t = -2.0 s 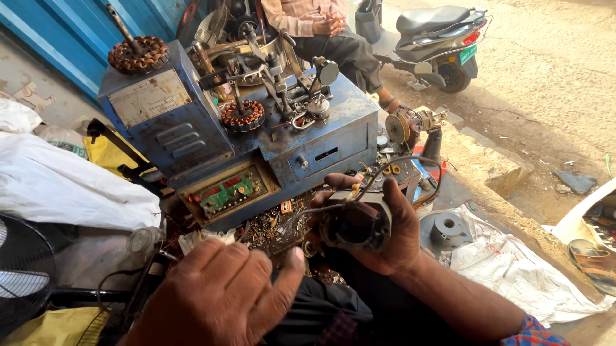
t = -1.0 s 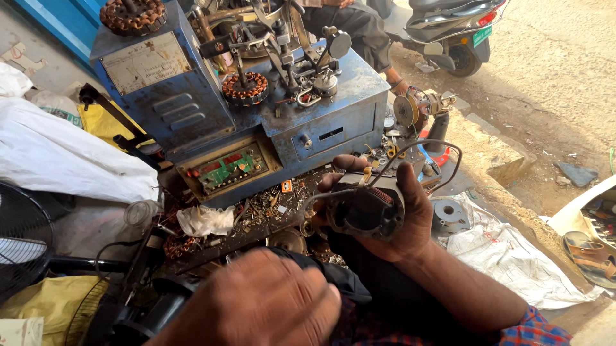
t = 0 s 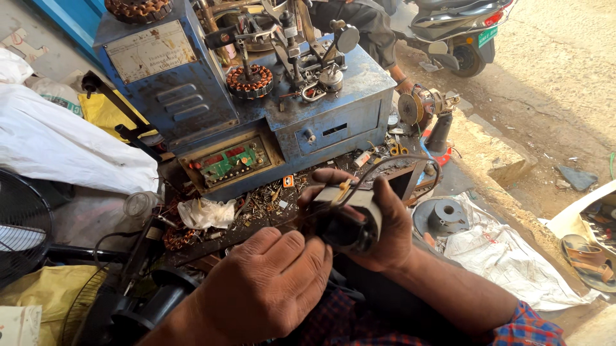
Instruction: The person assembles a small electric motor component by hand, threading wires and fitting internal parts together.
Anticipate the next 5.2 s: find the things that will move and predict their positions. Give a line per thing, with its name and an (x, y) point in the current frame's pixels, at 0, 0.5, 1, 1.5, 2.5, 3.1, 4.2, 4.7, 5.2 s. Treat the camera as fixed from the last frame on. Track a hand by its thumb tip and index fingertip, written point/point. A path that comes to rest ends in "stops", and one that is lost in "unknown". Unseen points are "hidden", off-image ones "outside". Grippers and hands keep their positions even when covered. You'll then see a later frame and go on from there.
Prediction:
small motor stator with lead wires: (346, 219) (340, 222) (337, 221) (335, 221) (328, 232) (328, 232) (339, 224) stops
left hand: (317, 272)/(324, 253) (323, 264)/(319, 238) (301, 254)/(312, 232) (293, 232)/(286, 216) (291, 251)/(285, 226) (291, 251)/(290, 228) (299, 247)/(298, 225) (293, 241)/(291, 220) (300, 245)/(298, 225)
right hand: (390, 176)/(318, 173) (382, 179)/(312, 179) (381, 176)/(311, 175) (381, 175)/(310, 176) (370, 183)/(304, 183) (372, 185)/(302, 185) (383, 178)/(311, 177) (385, 175)/(316, 172) (381, 177)/(310, 175)

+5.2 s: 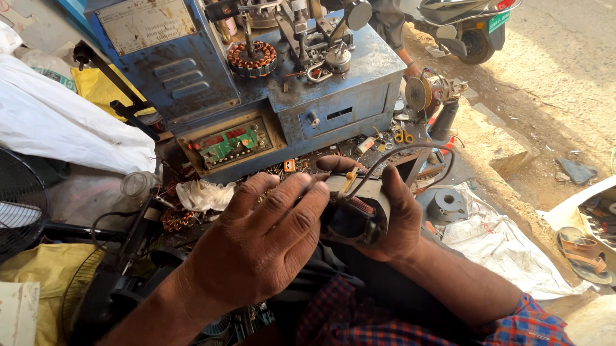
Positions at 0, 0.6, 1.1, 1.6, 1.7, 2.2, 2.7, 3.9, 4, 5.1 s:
left hand: (313, 235)/(311, 214) (311, 233)/(315, 205) (312, 233)/(316, 204) (312, 235)/(309, 211) (314, 235)/(312, 219) (300, 235)/(309, 211) (303, 243)/(314, 221) (304, 252)/(315, 224) (307, 253)/(314, 226) (297, 229)/(310, 216)
right hand: (400, 166)/(323, 162) (398, 166)/(323, 163) (399, 166)/(323, 164) (400, 166)/(324, 164) (400, 169)/(327, 165) (407, 164)/(332, 158) (399, 166)/(325, 160) (399, 168)/(324, 163) (397, 169)/(323, 164) (387, 168)/(316, 166)

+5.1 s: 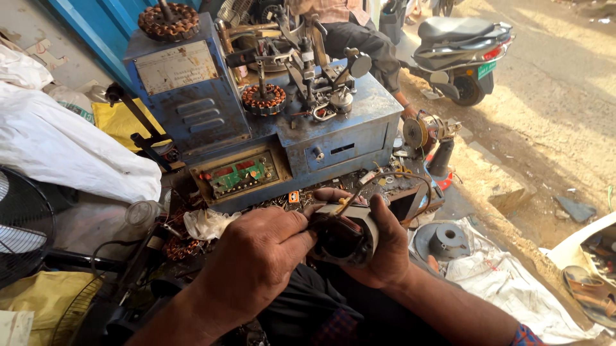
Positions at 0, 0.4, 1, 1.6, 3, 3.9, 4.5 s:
left hand: (302, 251)/(314, 239) (301, 250)/(298, 253) (303, 254)/(299, 253) (305, 254)/(316, 244) (307, 255)/(315, 247) (305, 256)/(313, 251) (306, 256)/(312, 250)
right hand: (384, 195)/(319, 193) (378, 203)/(314, 197) (381, 219)/(311, 199) (384, 209)/(321, 195) stops

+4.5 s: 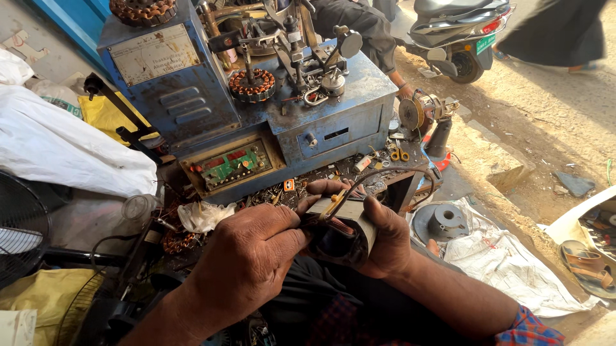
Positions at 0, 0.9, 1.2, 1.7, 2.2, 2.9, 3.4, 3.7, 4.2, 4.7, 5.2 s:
left hand: (299, 249)/(304, 243) (300, 249)/(306, 242) (298, 248)/(302, 242) (299, 249)/(306, 242) (299, 250)/(306, 242) (304, 249)/(304, 245) (301, 250)/(306, 243) (304, 250)/(304, 245) (300, 251)/(306, 241) (297, 248)/(308, 240) (295, 250)/(304, 228)

